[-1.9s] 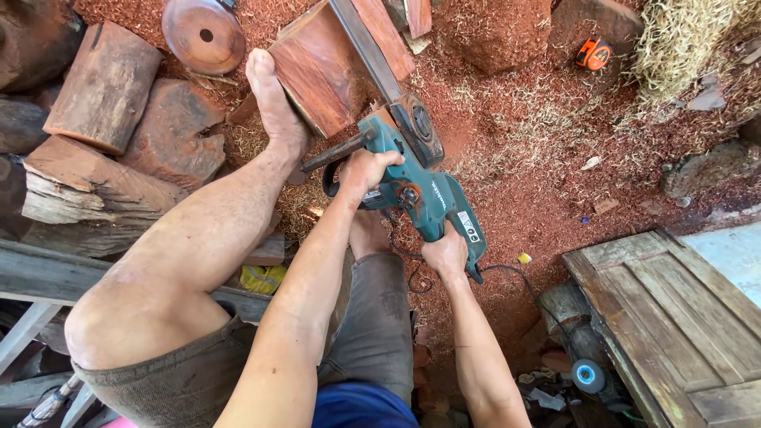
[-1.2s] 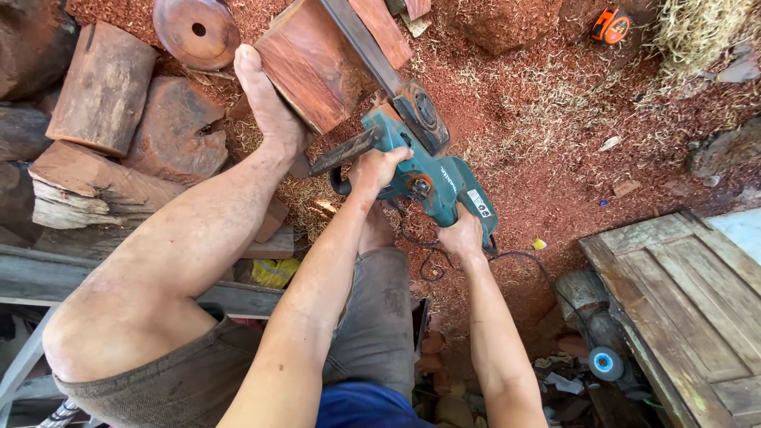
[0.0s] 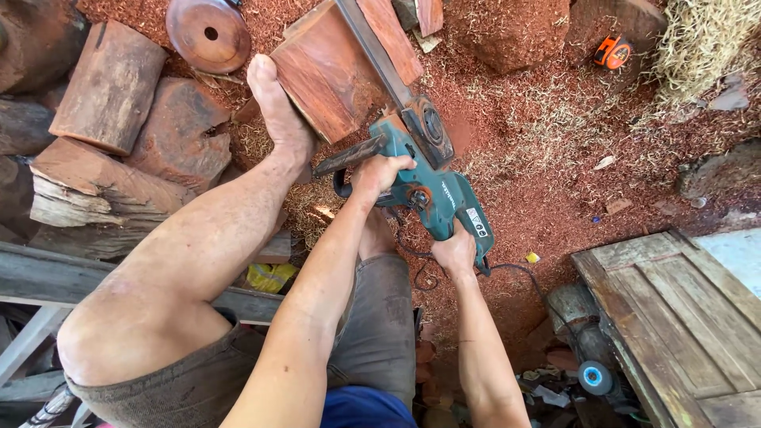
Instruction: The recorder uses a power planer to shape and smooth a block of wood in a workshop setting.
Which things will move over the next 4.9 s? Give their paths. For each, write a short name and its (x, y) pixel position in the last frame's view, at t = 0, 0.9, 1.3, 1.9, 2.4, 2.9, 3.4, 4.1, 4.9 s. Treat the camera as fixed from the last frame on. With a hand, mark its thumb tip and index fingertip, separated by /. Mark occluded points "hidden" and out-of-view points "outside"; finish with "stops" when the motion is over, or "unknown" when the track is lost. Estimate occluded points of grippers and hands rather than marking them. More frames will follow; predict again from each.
teal electric chainsaw: (426, 176) (424, 177) (414, 171) (418, 166) (419, 159) (422, 159) (420, 153) (416, 149) (408, 143)
left hand: (412, 165)/(397, 172) (405, 162)/(396, 170) (394, 160)/(387, 159) (401, 164)/(395, 159) (400, 159)/(394, 157) (403, 152)/(395, 160) (403, 150)/(398, 151) (400, 153)/(393, 148) (398, 152)/(392, 147)
right hand: (437, 239)/(448, 220) (433, 241)/(446, 225) (431, 233)/(437, 220) (438, 222)/(444, 210) (438, 229)/(442, 217) (438, 233)/(443, 221) (440, 215)/(445, 204) (438, 205)/(445, 192) (435, 196)/(440, 179)

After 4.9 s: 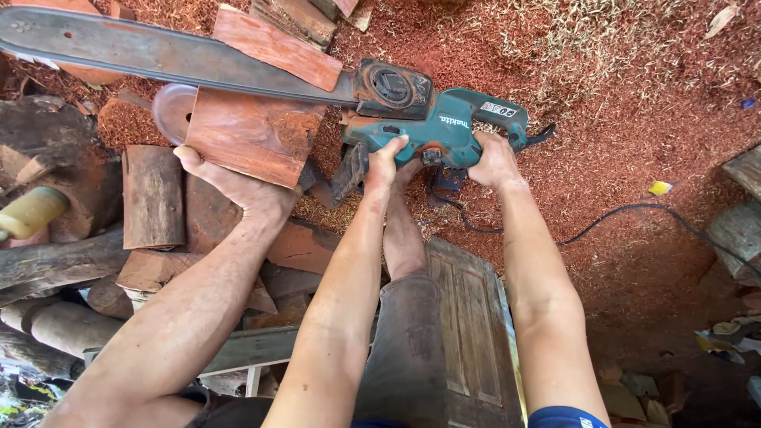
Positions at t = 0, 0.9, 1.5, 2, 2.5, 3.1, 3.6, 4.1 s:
teal electric chainsaw: (414, 121) (427, 139) (429, 140) (427, 134) (436, 131) (478, 90) (482, 73) (474, 69)
large reddish wood block: (254, 131) (254, 131) (254, 131) (254, 131) (254, 131) (254, 131) (254, 131) (298, 83)
left hand: (404, 136)/(401, 133) (397, 142)/(397, 152) (394, 140)/(395, 152) (394, 137)/(396, 150) (400, 129)/(398, 144) (455, 91)/(442, 96) (328, 153)/(321, 145) (238, 126)/(238, 120)
right hand: (467, 163)/(469, 142) (464, 199)/(476, 180) (475, 205)/(480, 186) (476, 196)/(478, 176) (478, 193)/(481, 175) (510, 149)/(536, 122) (519, 135)/(544, 111) (412, 87)/(422, 51)

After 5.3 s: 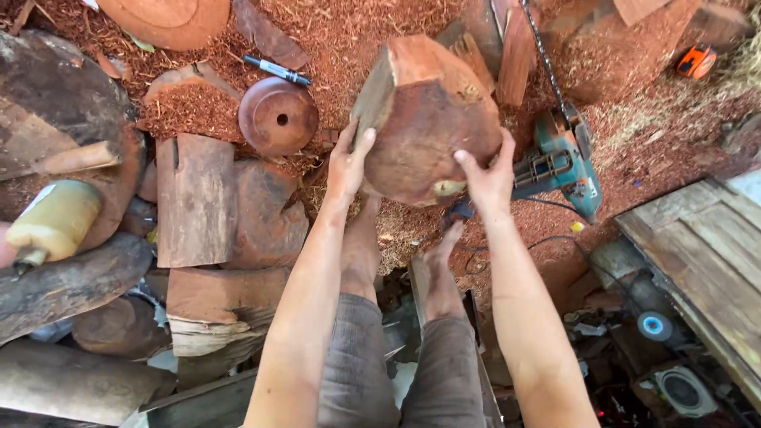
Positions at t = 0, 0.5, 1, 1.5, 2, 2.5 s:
large reddish wood block: (426, 119) (423, 112) (413, 148) (448, 190) (442, 177) (443, 159)
left hand: (370, 133)/(353, 117) (344, 161)/(361, 163) (376, 157)/(349, 156) (413, 161)/(380, 137) (415, 166)/(381, 139) (425, 134)/(394, 117)
right hand: (453, 157)/(497, 128) (483, 74)/(495, 50) (475, 149)/(479, 133) (504, 166)/(497, 160) (495, 143)/(486, 137) (499, 113)/(494, 111)

